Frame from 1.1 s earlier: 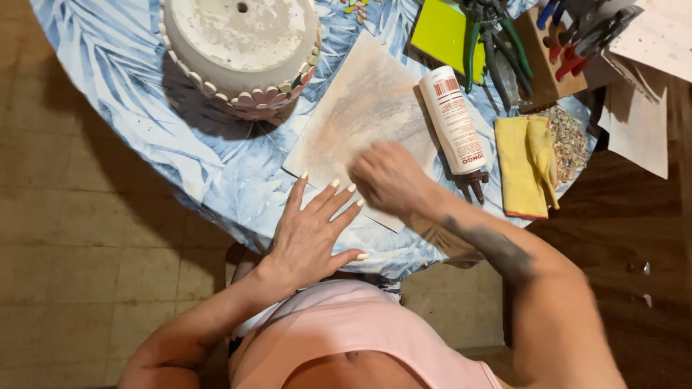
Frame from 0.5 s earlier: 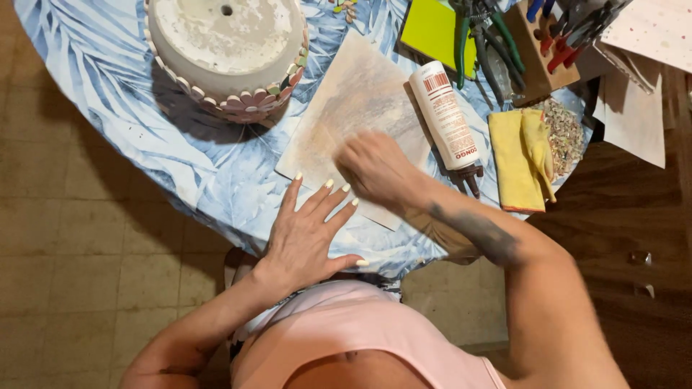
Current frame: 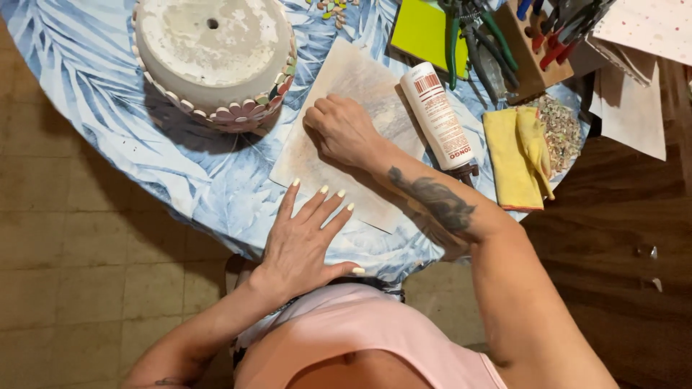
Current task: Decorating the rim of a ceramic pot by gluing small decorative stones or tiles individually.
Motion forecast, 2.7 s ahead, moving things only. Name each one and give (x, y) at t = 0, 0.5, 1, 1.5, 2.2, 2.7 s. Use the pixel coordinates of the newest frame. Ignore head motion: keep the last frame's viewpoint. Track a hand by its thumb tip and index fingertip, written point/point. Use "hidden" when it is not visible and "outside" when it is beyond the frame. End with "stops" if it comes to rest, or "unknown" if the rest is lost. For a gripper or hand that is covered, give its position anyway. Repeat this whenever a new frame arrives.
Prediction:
left hand: (362, 270)/(349, 210) (360, 268)/(352, 209) (363, 266)/(355, 209) (363, 264)/(354, 207) (365, 260)/(355, 206) (373, 197)/(389, 170)
right hand: (307, 124)/(317, 126) (342, 174)/(354, 176) (382, 207)/(390, 207) (365, 192)/(374, 192) (396, 201)/(400, 200) (393, 182)/(388, 199)

